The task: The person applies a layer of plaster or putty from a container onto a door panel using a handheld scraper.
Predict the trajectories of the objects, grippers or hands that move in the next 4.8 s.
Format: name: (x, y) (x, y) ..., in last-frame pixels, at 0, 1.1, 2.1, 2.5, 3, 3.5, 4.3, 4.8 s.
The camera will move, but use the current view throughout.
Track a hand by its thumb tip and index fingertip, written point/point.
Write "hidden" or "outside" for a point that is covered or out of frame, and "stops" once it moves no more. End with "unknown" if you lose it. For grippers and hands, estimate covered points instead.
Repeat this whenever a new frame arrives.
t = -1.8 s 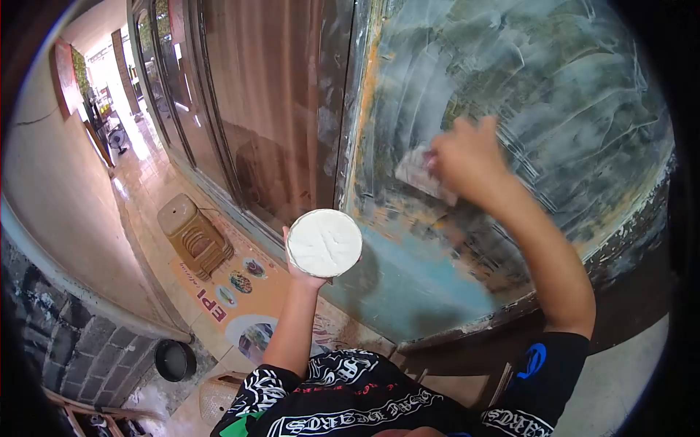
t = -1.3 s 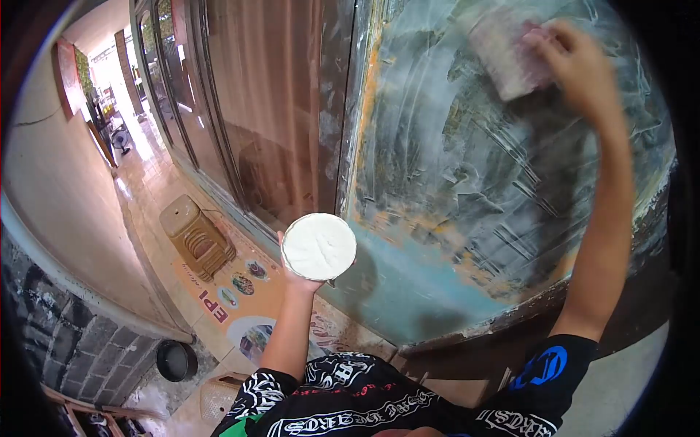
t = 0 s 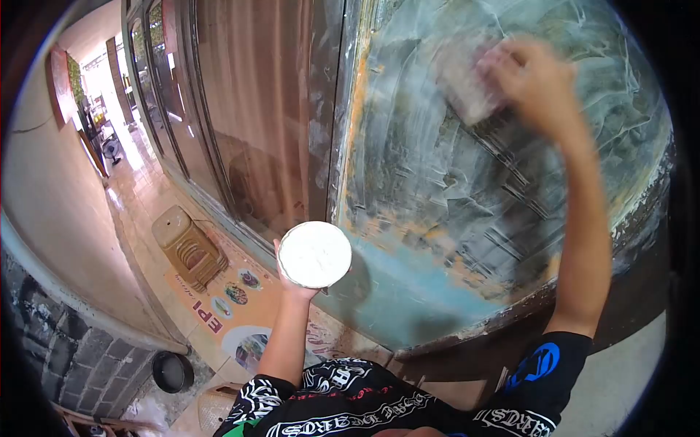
round tub of white putty: (315, 255) (315, 251) (315, 257) (316, 259) (326, 264) (323, 275) (319, 260) (298, 263)
flat pinkish putty scraper: (470, 79) (515, 64) (442, 199) (576, 52) (383, 241) (346, 270) (366, 202) (354, 184)
left hand: (274, 241)/(313, 226) (274, 236)/(315, 222) (273, 242)/(313, 228) (274, 244)/(313, 229) (284, 247)/(323, 235) (285, 254)/(328, 244) (280, 243)/(318, 232) (259, 249)/(294, 236)
right hand: (489, 62)/(499, 53) (534, 46)/(540, 45) (459, 194)/(468, 192) (597, 47)/(604, 53) (406, 231)/(405, 233) (362, 255)/(361, 256) (384, 196)/(385, 202) (364, 177)/(369, 180)

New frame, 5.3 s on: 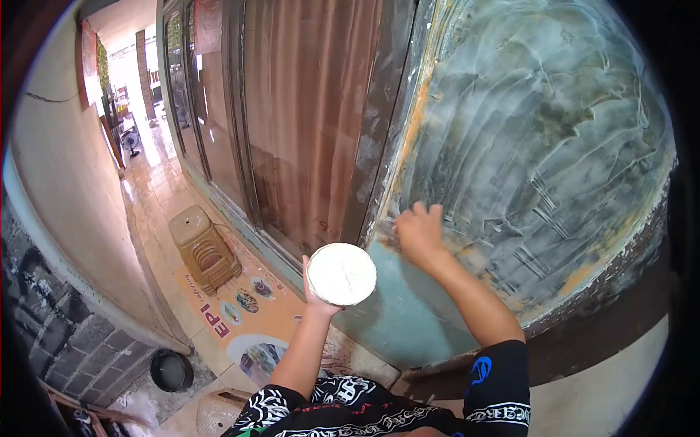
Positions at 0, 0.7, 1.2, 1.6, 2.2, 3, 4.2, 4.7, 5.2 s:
flat pinkish putty scraper: (390, 233) (404, 203) (397, 229) (404, 221) (402, 219) hidden hidden (407, 211) (496, 87)
right hand: (400, 227)/(403, 227) (420, 200)/(419, 197) (412, 224)/(412, 221) (414, 216)/(419, 215) (413, 219)/(418, 218) (399, 220)/(402, 222) (423, 240)/(425, 237) (418, 210)/(421, 207) (509, 75)/(512, 76)

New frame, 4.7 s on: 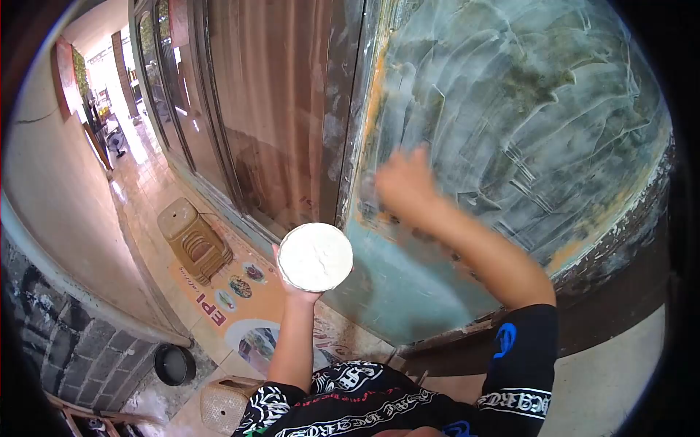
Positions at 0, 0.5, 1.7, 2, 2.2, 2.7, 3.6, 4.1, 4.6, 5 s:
round tub of white putty: (314, 256) (314, 252) (307, 251) (307, 253) (309, 254) (308, 253) (314, 244) (312, 242) (312, 239) (322, 239)
flat pinkish putty scraper: (372, 188) (453, 51) (416, 68) (394, 93) (382, 108) (407, 79) (465, 21) (441, 58) (410, 136) (545, 42)
right hand: (383, 187)/(388, 183) (465, 36)/(472, 38) (428, 67)/(430, 66) (374, 208)/(376, 205) (400, 100)/(402, 94) (377, 169)/(379, 166) (479, 7)/(488, 8) (458, 43)/(462, 45) (429, 122)/(428, 121) (572, 41)/(573, 44)

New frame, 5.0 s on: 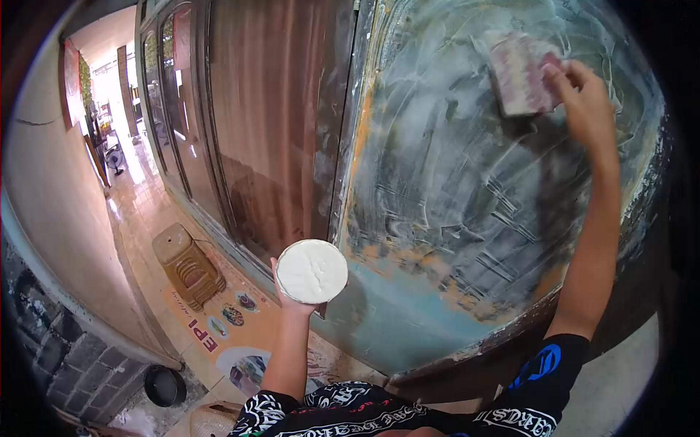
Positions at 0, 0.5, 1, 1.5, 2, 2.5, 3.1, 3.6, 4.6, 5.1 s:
flat pinkish putty scraper: (523, 74) (412, 189) (383, 259) (592, 61) (444, 135) (550, 80) (612, 40) (491, 40) (604, 81) (461, 126)
right hand: (550, 69)/(551, 72) (434, 187)/(434, 187) (399, 265)/(400, 261) (606, 52)/(610, 61) (464, 120)/(466, 121) (558, 67)/(559, 68) unknown

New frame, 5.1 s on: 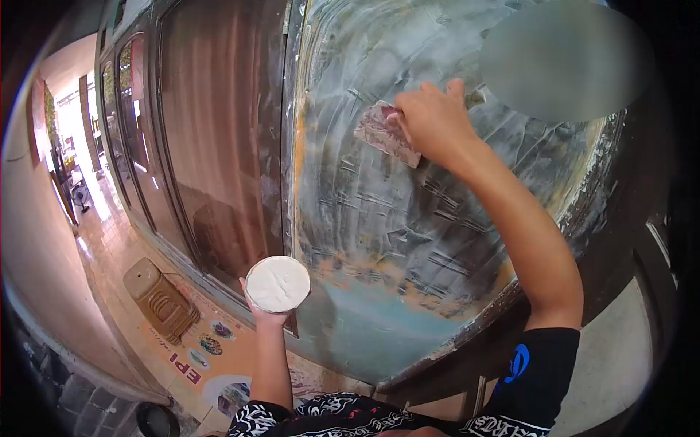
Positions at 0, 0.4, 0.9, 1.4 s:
round tub of white putty: (278, 284) (267, 287) (271, 289) (262, 289)
flat pinkish putty scraper: (387, 133) (387, 115) (387, 92) (436, 64)
left hand: (239, 281)/(266, 261) (227, 284)/(255, 264) (233, 284)/(262, 264) (222, 287)/(251, 265)
right hand: (399, 114)/(408, 112) (571, 16)/(578, 25) (401, 70)/(415, 70) (458, 40)/(463, 38)

